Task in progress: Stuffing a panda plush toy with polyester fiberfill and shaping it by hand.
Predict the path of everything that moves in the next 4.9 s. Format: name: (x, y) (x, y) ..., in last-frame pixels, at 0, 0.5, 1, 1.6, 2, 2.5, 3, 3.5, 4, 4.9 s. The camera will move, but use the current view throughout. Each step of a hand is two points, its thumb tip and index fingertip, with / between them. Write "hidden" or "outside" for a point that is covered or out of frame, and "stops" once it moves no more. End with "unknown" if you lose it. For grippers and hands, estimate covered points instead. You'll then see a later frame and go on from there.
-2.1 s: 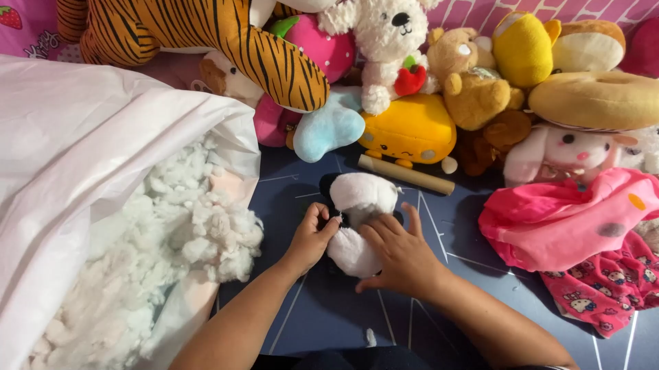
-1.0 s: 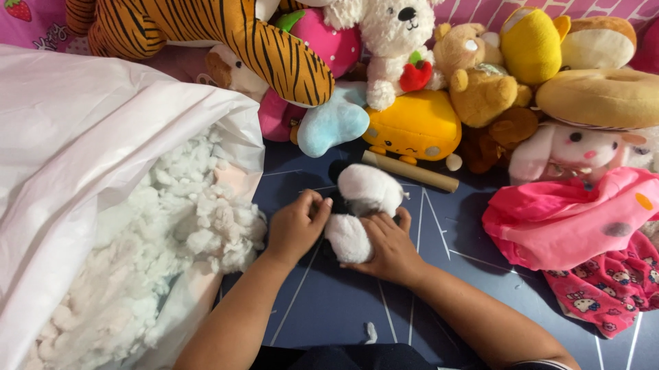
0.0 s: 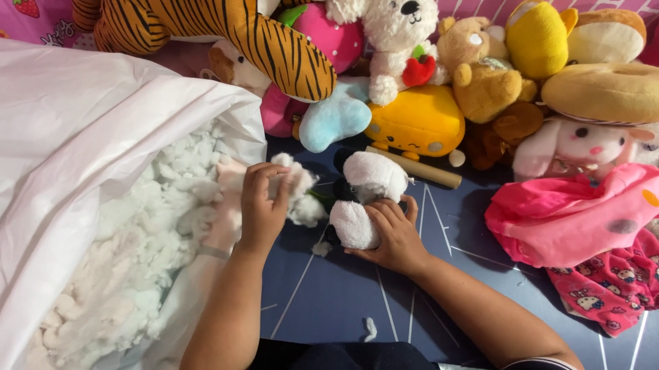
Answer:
black and white panda plush: (364, 199) (365, 198) (363, 198) (365, 199) (363, 215) (361, 223) (354, 222) stops
large clump of white fiberfill: (288, 188) (286, 192) (277, 176) (302, 186) (347, 220) (332, 208) (227, 153) (277, 167) stops
small wad of white fiberfill: hidden hidden hidden (255, 237) (255, 237) (255, 237) (255, 237) (264, 214) (272, 194) hidden
left hand: (288, 175)/(288, 171) (286, 207)/(286, 160) (271, 169)/(261, 161) (287, 177)/(281, 165) (333, 223)/(331, 192) (317, 200)/(323, 184) (213, 170)/(219, 157) (294, 200)/(275, 161) (266, 204)/(266, 187) (349, 227)/(344, 226)
right hand: (344, 248)/(361, 210) (344, 247)/(361, 210) (343, 248)/(360, 209) (341, 253)/(360, 213) (374, 233)/(374, 230) (373, 233)/(382, 202) (372, 235)/(373, 207) (374, 235)/(366, 211) (374, 237)/(364, 215) (353, 265)/(356, 234)

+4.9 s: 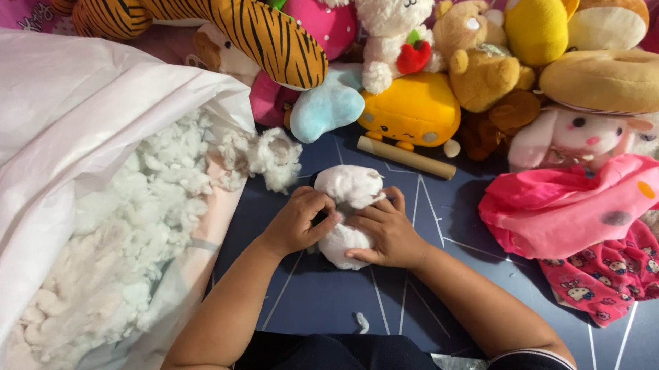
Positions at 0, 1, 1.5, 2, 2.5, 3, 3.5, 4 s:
handful of white fiberfill: hidden hidden hidden hidden hidden (180, 158) (180, 159) (322, 220)
small tuft of white fiberfill: (312, 248) (314, 227) hidden hidden hidden hidden hidden hidden
left hand: (339, 217)/(334, 216) (309, 224)/(306, 223) (340, 225)/(342, 222) (354, 241)/(344, 223) (350, 221)/(328, 224) (214, 182)/(180, 155) (188, 165)/(172, 147) (330, 247)/(330, 233)
right hand: (343, 255)/(346, 224) (346, 242)/(346, 217) (347, 245)/(350, 218) (336, 262)/(350, 229) (333, 274)/(349, 233) (333, 265)/(351, 223) (333, 264)/(351, 222) (344, 263)/(356, 227)

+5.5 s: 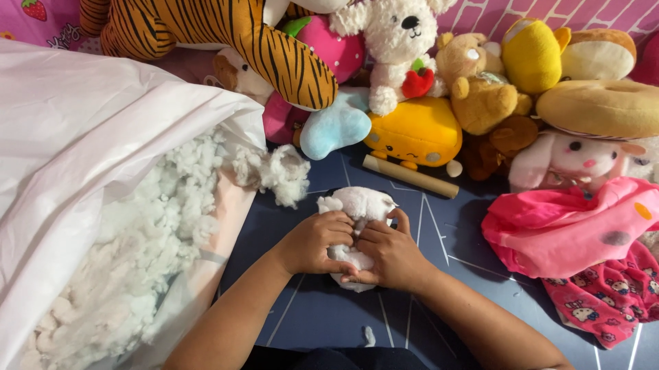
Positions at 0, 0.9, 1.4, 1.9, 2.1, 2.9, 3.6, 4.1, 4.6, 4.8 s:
handful of white fiberfill: (345, 228) (347, 225) (347, 225) (346, 224) (347, 223) (347, 221) (342, 228) (353, 230) stops
left hand: (363, 274)/(349, 249) (366, 262)/(349, 249) (366, 266)/(357, 247) (363, 257)/(349, 248) (366, 257)/(346, 249) (357, 242)/(330, 247) (333, 232)/(353, 220) (348, 237)/(349, 244) (352, 244)/(352, 242) (360, 262)/(345, 249)
right hand: (340, 271)/(362, 251) (353, 274)/(363, 250) (347, 278)/(366, 252) (348, 280)/(363, 250) (354, 282)/(365, 254) (349, 282)/(353, 246) (353, 278)/(355, 248) (357, 277)/(358, 244) (354, 277)/(372, 256) (358, 285)/(363, 255)

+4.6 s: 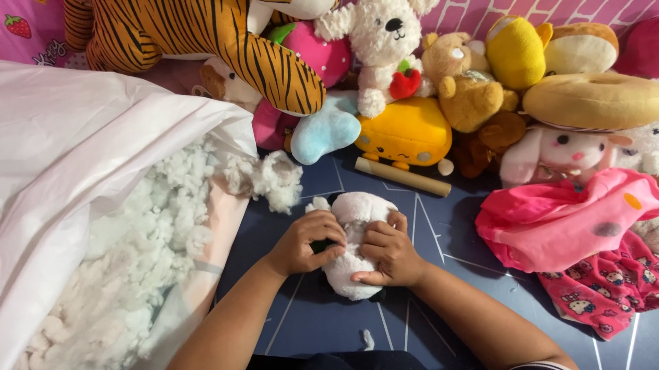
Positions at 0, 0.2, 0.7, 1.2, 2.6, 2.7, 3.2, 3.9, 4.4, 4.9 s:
left hand: (346, 249)/(346, 246) (355, 266)/(339, 254) (349, 241)/(329, 255) (344, 231)/(323, 250) (349, 260)/(334, 248) (348, 254)/(334, 245) (358, 261)/(341, 251) (356, 256)/(332, 249) (341, 270)/(325, 289) (338, 225)/(337, 210)
right hand: (350, 282)/(367, 260) (354, 290)/(357, 259) (345, 287)/(356, 261) (335, 287)/(363, 264) (346, 274)/(346, 239) (352, 269)/(354, 250) (336, 273)/(365, 265) (332, 276)/(344, 244) (342, 266)/(328, 242) (363, 238)/(348, 225)

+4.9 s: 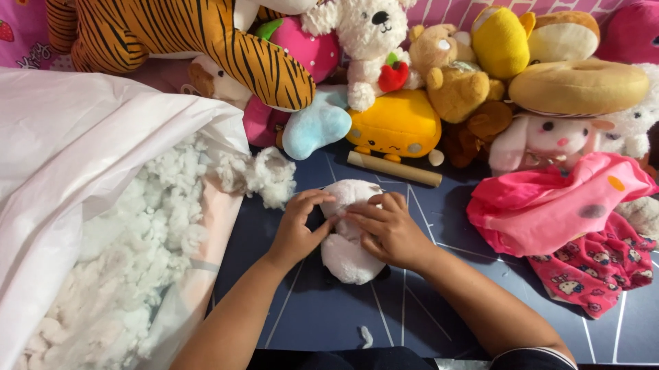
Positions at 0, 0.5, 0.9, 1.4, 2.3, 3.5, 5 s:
black and white panda plush: (352, 231) (354, 235) (351, 236) (350, 238) (349, 242) (346, 242) (344, 246)
left hand: (333, 217)/(331, 202) (326, 224)/(332, 188) (340, 225)/(324, 196) (328, 222)/(335, 181) (335, 228)/(338, 195) (331, 223)/(340, 198) (330, 228)/(328, 194)
right hand: (358, 229)/(343, 217) (357, 223)/(363, 212) (353, 222)/(346, 190) (339, 224)/(345, 203) (351, 220)/(344, 203) (350, 224)/(340, 200) (351, 224)/(330, 205)

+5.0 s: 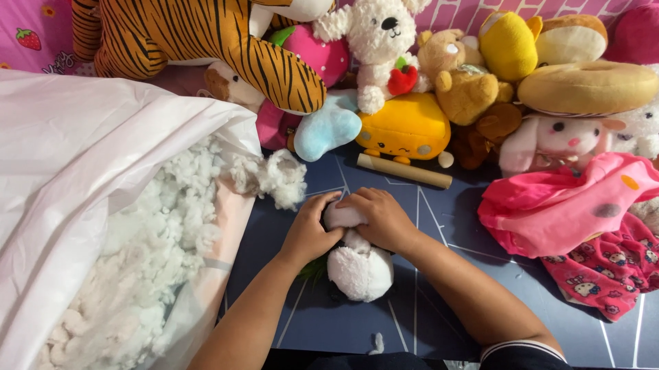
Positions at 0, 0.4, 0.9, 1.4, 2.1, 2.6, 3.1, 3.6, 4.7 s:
black and white panda plush: (355, 245) (353, 247) (352, 243) (351, 245) (352, 253) (367, 225) (365, 225) (367, 226) (368, 231)
handful of white fiberfill: hidden hidden hidden hidden hidden (192, 210) (195, 221) (295, 201) (350, 196)
left hand: (342, 227)/(340, 193) (344, 227)/(337, 196) (342, 227)/(345, 193) (349, 233)/(346, 196) (303, 196)/(301, 186) (217, 245)/(197, 221) (202, 238)/(191, 220) (288, 225)/(295, 206) (356, 228)/(362, 217)
right hand: (361, 224)/(341, 204) (353, 236)/(333, 200) (355, 223)/(334, 203) (355, 230)/(338, 202) (350, 245)/(332, 206) (380, 208)/(358, 187) (373, 208)/(356, 186) (374, 205)/(357, 179) (382, 227)/(366, 226)

